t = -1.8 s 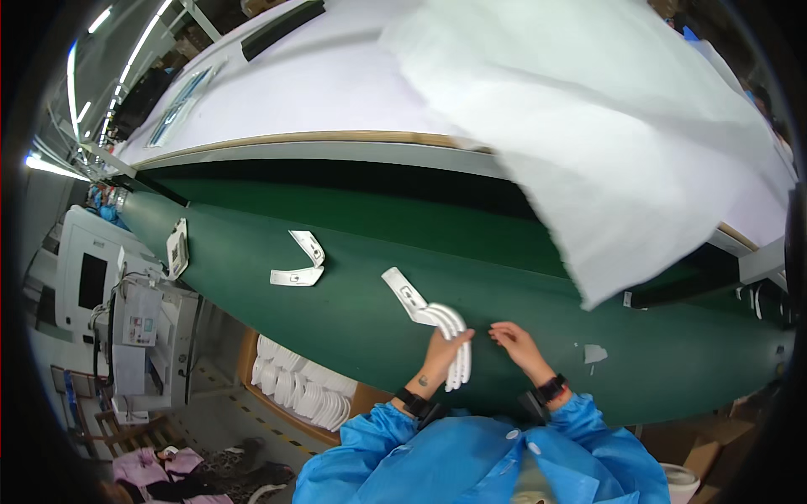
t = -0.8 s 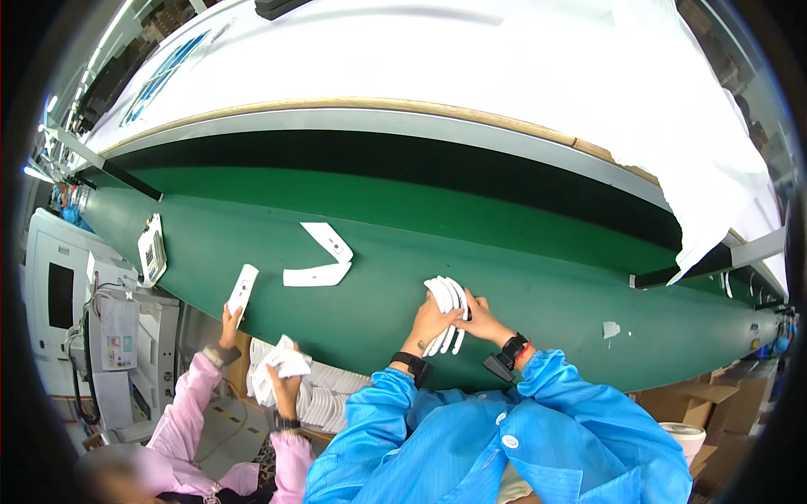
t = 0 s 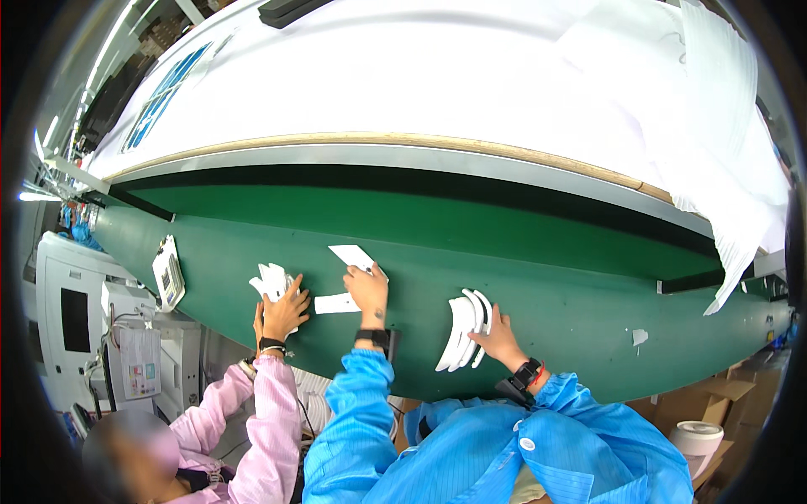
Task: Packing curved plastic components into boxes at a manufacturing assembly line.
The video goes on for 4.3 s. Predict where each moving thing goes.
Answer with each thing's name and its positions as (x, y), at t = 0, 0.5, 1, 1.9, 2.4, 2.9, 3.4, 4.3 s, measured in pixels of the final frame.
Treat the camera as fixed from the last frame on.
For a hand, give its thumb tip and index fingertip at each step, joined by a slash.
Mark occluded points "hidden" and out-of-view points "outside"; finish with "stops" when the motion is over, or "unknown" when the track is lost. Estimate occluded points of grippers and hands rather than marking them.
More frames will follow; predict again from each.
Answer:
curved white plastic part: (357, 260) (422, 257) (416, 319) (443, 318) (453, 325) hidden hidden hidden
curved white plastic part: (338, 304) (338, 304) (338, 304) (338, 304) (338, 304) (338, 304) (369, 292) (434, 306)
left hand: (376, 266)/(356, 268) (422, 273)/(415, 256) (407, 324)/(415, 323) (442, 331)/(441, 315) (462, 336)/(453, 322) (446, 316)/(445, 303) (389, 308)/(382, 286) (436, 331)/(430, 308)
right hand: (470, 336)/(499, 305) (464, 333)/(497, 307) (466, 331)/(495, 304) (471, 328)/(489, 309) (473, 325)/(490, 310) (464, 320)/(482, 294) (465, 320)/(487, 301) unknown

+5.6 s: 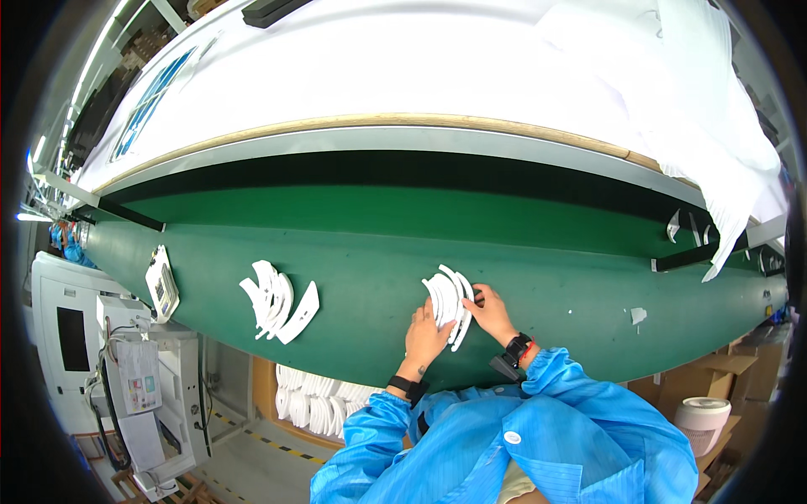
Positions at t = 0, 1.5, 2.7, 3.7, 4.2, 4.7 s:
stack of curved white plastic parts: (448, 304) (433, 303) (425, 309) (433, 305) stops
small stack of curved white plastic parts: hidden hidden hidden hidden (471, 284) (551, 230)
left hand: (454, 323)/(429, 298) (436, 303)/(413, 283) (398, 301)/(403, 303) (408, 298)/(397, 280) (487, 267)/(487, 259) (557, 238)/(545, 228)
right hand: (464, 302)/(474, 287) (451, 292)/(456, 296) (448, 294)/(451, 292) (440, 298)/(446, 285) (496, 312)/(491, 312) (595, 317)/(586, 325)

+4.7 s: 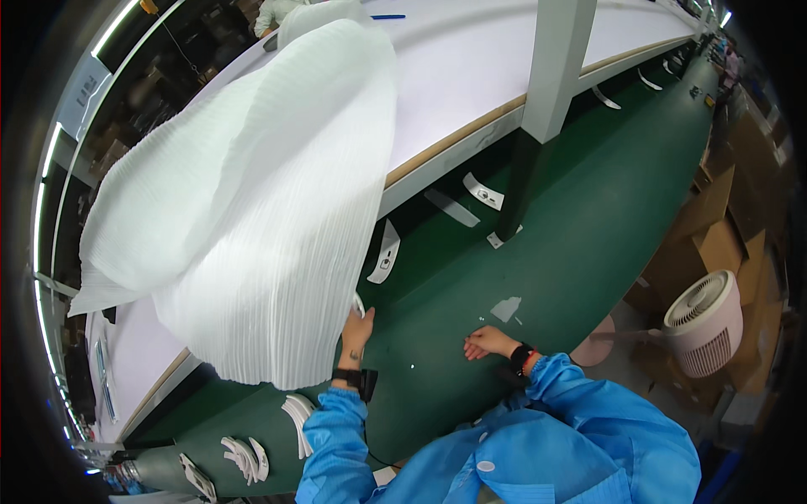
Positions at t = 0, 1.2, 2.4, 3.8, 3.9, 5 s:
small stack of curved white plastic parts: (359, 305) hidden (399, 402) (332, 497) (330, 496) hidden
left hand: (369, 307)/(354, 306) (401, 275)/(394, 280) (377, 392)/(387, 385) (322, 492)/(325, 488) (320, 491)/(323, 486) (366, 463)/(362, 461)
right hand: (467, 338)/(465, 350) (494, 345)/(487, 353) (449, 244)/(443, 233) (332, 489)/(329, 481) (333, 488)/(329, 480) (391, 422)/(401, 427)

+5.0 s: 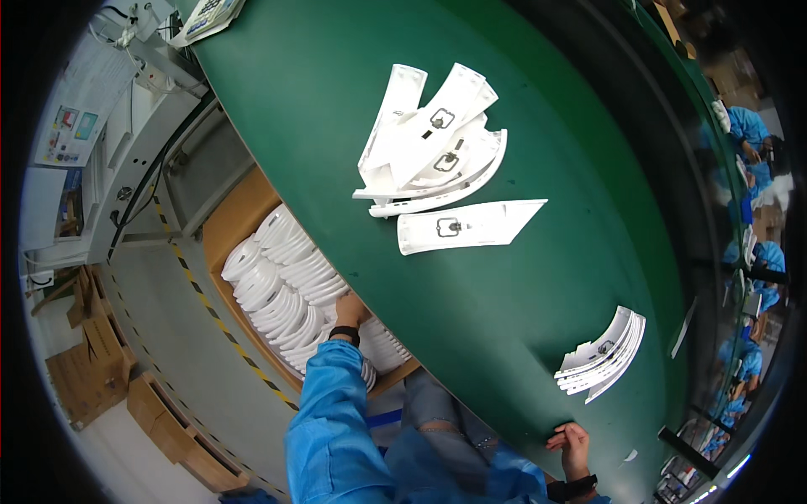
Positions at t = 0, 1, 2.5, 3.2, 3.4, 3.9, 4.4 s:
stack of curved white plastic parts: (607, 357) (607, 357) (310, 333) (371, 339) (372, 340) hidden hidden
curved white plastic part: (467, 226) (467, 226) (467, 226) (467, 226) (467, 226) (467, 226) (481, 241)
left hand: (371, 302)/(365, 290) (328, 298)/(301, 284) (332, 358)/(301, 334) (376, 331)/(369, 305) (375, 331)/(353, 304) (304, 299)/(269, 290) (484, 273)/(498, 256)
right hand: (569, 425)/(557, 431) (562, 422)/(546, 426) (587, 382)/(584, 367) (600, 382)/(594, 370) (598, 381)/(593, 369) (592, 383)/(586, 373) (584, 374)/(574, 368)

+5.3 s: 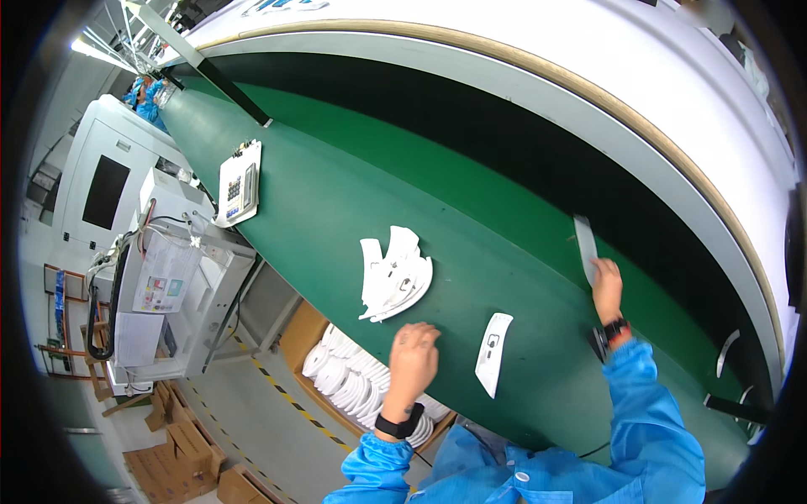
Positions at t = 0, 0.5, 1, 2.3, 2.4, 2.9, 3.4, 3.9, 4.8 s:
curved white plastic part: (492, 353) (492, 353) (488, 348) (614, 408) stops
bunch of curved white plastic parts: (395, 275) (397, 270) (429, 305) (558, 370) (553, 367) (542, 350) (549, 355) (560, 362) (555, 358)
translucent plastic strip: (586, 249) (657, 413) (647, 435) stops
left hand: (431, 344)/(437, 333) (402, 267)/(377, 244) (442, 299)/(416, 279) (554, 370)/(553, 347) (542, 359)/(539, 341) (533, 346)/(530, 332) (551, 332)/(540, 329) (544, 375)/(543, 348) (538, 369)/(549, 345)
right hand: (602, 273)/(595, 261) (645, 406)/(650, 396) (488, 333)/(502, 329) (577, 410)/(579, 413) (574, 410)/(577, 413) (580, 405)/(582, 408) (580, 402)/(579, 404) (577, 402)/(576, 400) (571, 402)/(570, 399)

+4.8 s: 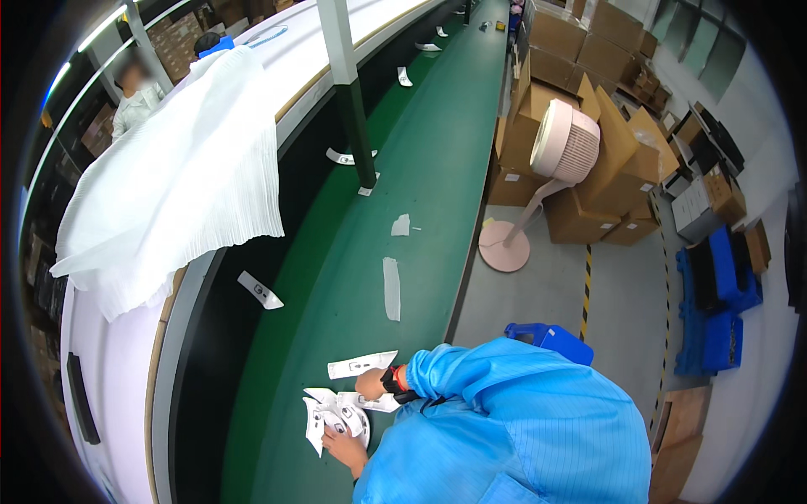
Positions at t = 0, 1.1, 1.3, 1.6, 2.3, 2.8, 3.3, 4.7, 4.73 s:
bunch of curved white plastic parts: (335, 418) (318, 415) (319, 418) (312, 431) (327, 448) (313, 456) (322, 423) (355, 445) (359, 443)
left hand: (348, 430)/(325, 428) (331, 423)/(310, 413) (330, 424)/(312, 412) (326, 436)/(307, 432) (343, 456)/(330, 457) (327, 454)/(316, 462) (334, 433)/(314, 426) (373, 449)/(355, 446) (375, 449)/(355, 446)
right hand: (370, 396)/(370, 392) (376, 390)/(381, 387) (375, 388)/(382, 385) (367, 386)/(374, 382) (334, 399)/(325, 381) (358, 417)/(341, 399) (327, 402)/(313, 398) (370, 414)/(368, 412) (370, 416)/(368, 413)

